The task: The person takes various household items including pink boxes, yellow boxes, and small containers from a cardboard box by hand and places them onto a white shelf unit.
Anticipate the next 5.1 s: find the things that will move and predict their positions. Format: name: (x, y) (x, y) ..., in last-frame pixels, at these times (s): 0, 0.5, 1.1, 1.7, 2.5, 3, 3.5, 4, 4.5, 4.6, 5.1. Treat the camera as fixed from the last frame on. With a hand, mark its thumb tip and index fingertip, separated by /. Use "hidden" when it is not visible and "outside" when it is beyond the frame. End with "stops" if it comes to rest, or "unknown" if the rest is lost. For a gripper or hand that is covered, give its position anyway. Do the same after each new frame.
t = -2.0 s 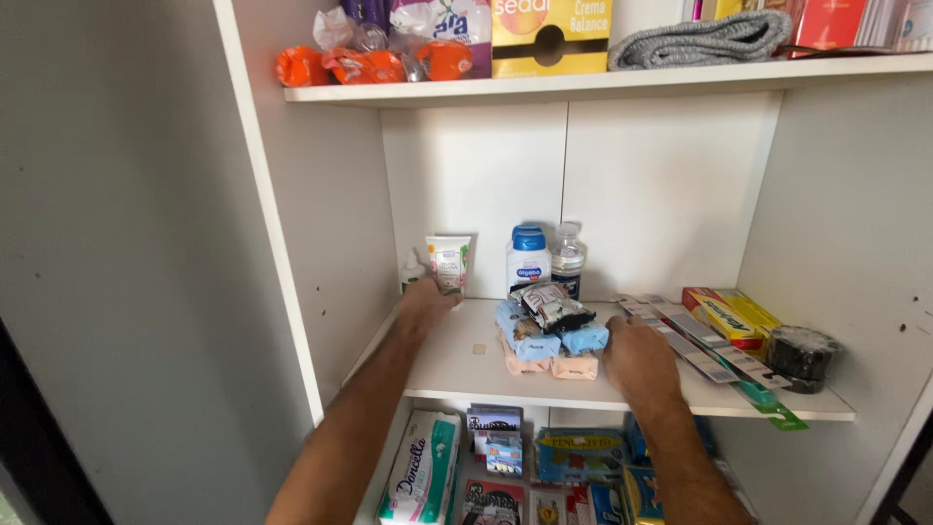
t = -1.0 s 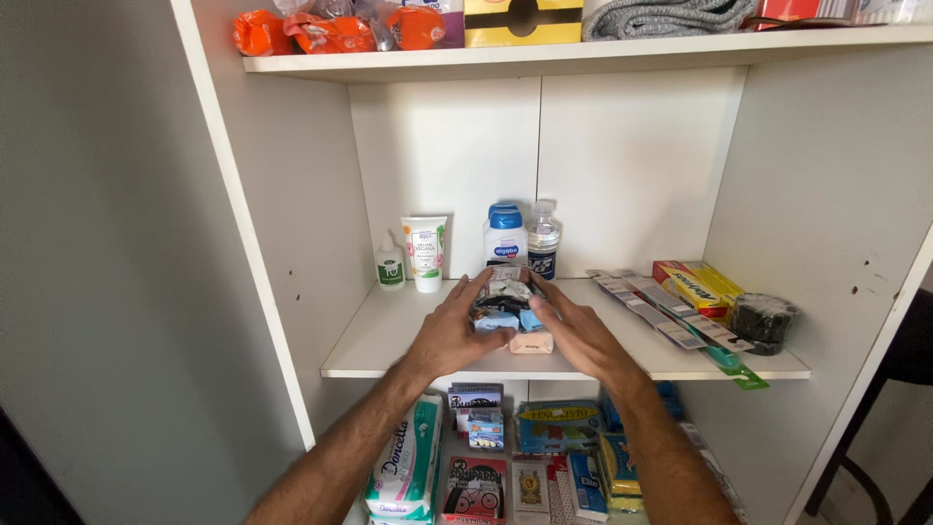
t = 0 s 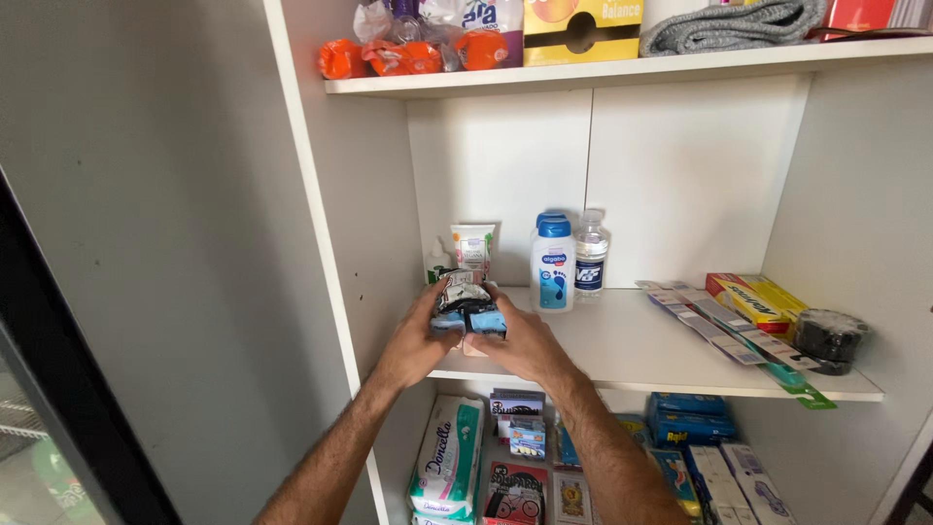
stack of wrapped soap bars: (466, 309) (466, 301) (464, 299) (468, 301) (469, 297) (451, 301) (457, 298) (458, 295) (460, 293) (460, 289) (459, 300)
white powder bottles with blue caps: (553, 264) (553, 264) (553, 264) (536, 257) (519, 239) stops
left hand: (462, 331)/(447, 278) (458, 327)/(445, 280) (450, 320)/(434, 282) (453, 322)/(435, 282) (452, 315)/(438, 282) (454, 311)/(412, 273) (462, 303)/(445, 272) (462, 299)/(446, 277) (465, 298)/(446, 275) (468, 300)/(445, 275) (480, 275)/(450, 233)
right hand: (464, 338)/(486, 287) (469, 336)/(489, 283) (553, 281)/(579, 251) (533, 291)/(558, 264) (502, 274)/(525, 283) (476, 302)/(485, 286) (465, 319)/(478, 284) (455, 335)/(468, 285) (459, 327)/(474, 285) (464, 331)/(478, 287) (497, 329)/(500, 303)

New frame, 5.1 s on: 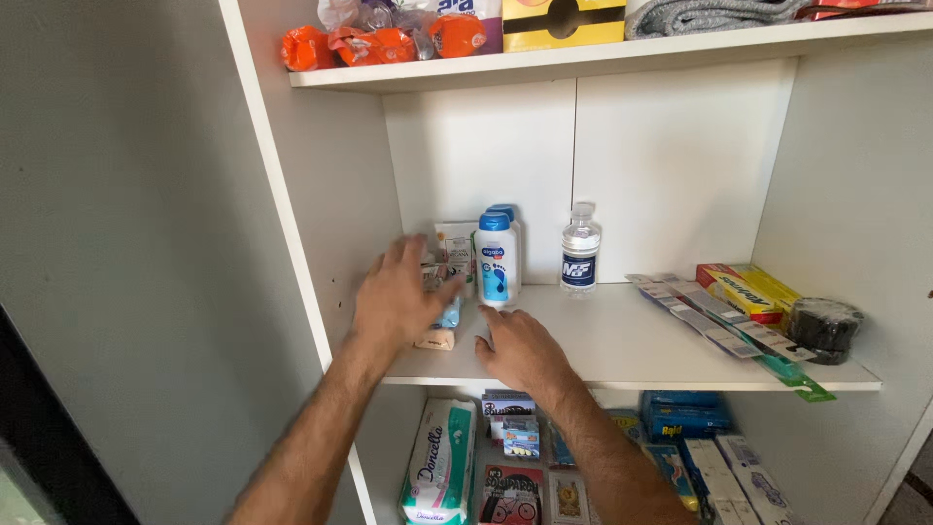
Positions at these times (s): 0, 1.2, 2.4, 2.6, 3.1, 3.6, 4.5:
stack of wrapped soap bars: (442, 309) (442, 309) (442, 309) (442, 309) (442, 309) (442, 309) (446, 287)
white floral cream tube: (456, 249) (456, 242) (509, 268) (516, 266) (522, 263) (528, 266) (523, 273)
small white dropper bottle with green label: hidden hidden hidden hidden (440, 234) (489, 305) (487, 310)
left hand: (457, 282)/(425, 238) (450, 244)/(446, 225) (446, 264)/(439, 241) (436, 249)/(439, 244) (422, 210)/(441, 201) (497, 265)/(505, 251) (433, 314)/(442, 264)
right hand: (478, 337)/(481, 308) (482, 337)/(488, 318) (497, 312)/(516, 280) (498, 309)/(520, 277) (500, 303)/(525, 278) (479, 304)/(512, 270) (475, 311)/(518, 277)

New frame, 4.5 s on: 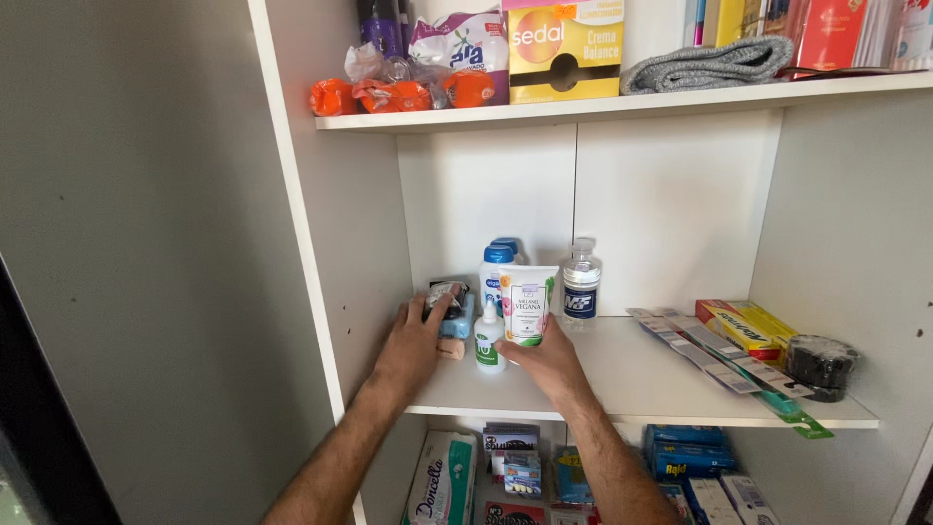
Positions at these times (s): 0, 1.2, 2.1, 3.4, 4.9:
white floral cream tube: (525, 305) (510, 314) (508, 319) (545, 295) (550, 304)
small white dropper bottle with green label: (490, 340) (446, 327) (411, 330) (419, 337) (419, 337)
left hand: (438, 343)/(448, 295) (462, 348)/(438, 318) (435, 356)/(389, 327) (519, 341)/(525, 334) (532, 342)/(532, 339)
right hand: (478, 341)/(520, 309) (477, 360)/(511, 318) (484, 349)/(515, 322) (526, 328)/(557, 314) (629, 317)/(630, 294)

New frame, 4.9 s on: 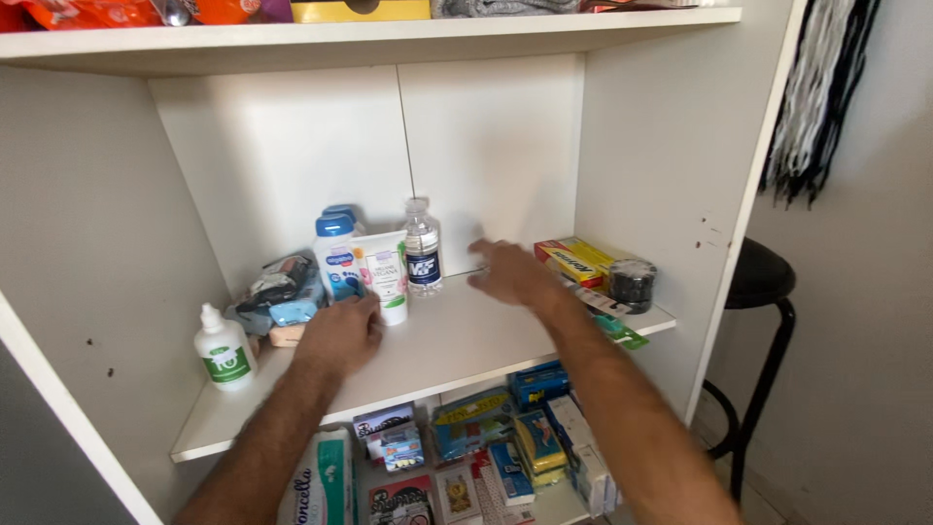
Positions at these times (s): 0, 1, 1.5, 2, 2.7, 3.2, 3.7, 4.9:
bunch of packaged toothbrushes: (605, 314) (491, 324) (409, 358) (400, 362) (395, 366) (379, 370) (385, 367) (372, 361)
wrapped black tape rolls: (631, 284) (631, 284) (631, 284) (631, 284) (631, 284) (631, 284) (631, 284) (579, 303)
left hand: (374, 324)/(374, 320) (384, 316)/(378, 317) (359, 379)/(371, 359) (355, 376)/(364, 365) (359, 391)/(363, 370) (358, 396)/(359, 372) (358, 393)/(360, 372) (320, 343)/(331, 337)
right hand: (468, 277)/(466, 253) (539, 339)/(510, 314) (476, 365)/(462, 317) (467, 356)/(440, 316) (453, 356)/(432, 344) (455, 354)/(436, 339) (490, 316)/(487, 297) (570, 316)/(595, 272)

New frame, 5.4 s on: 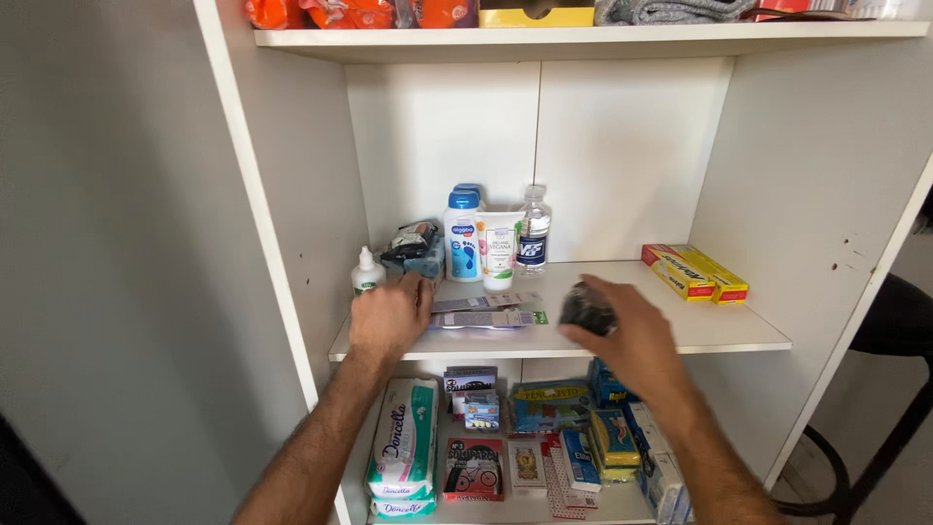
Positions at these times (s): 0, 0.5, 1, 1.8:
bunch of packaged toothbrushes: (485, 311) (485, 311) (485, 311) (464, 304)
wrapped black tape rolls: (588, 309) (405, 330) (378, 322) (370, 313)
left hand: (429, 284)/(417, 288) (377, 296)/(380, 277) (400, 342)/(380, 298) (382, 325)/(355, 298)
right hand: (563, 335)/(582, 276) (389, 354)/(400, 294) (383, 366)/(395, 278) (398, 381)/(420, 307)

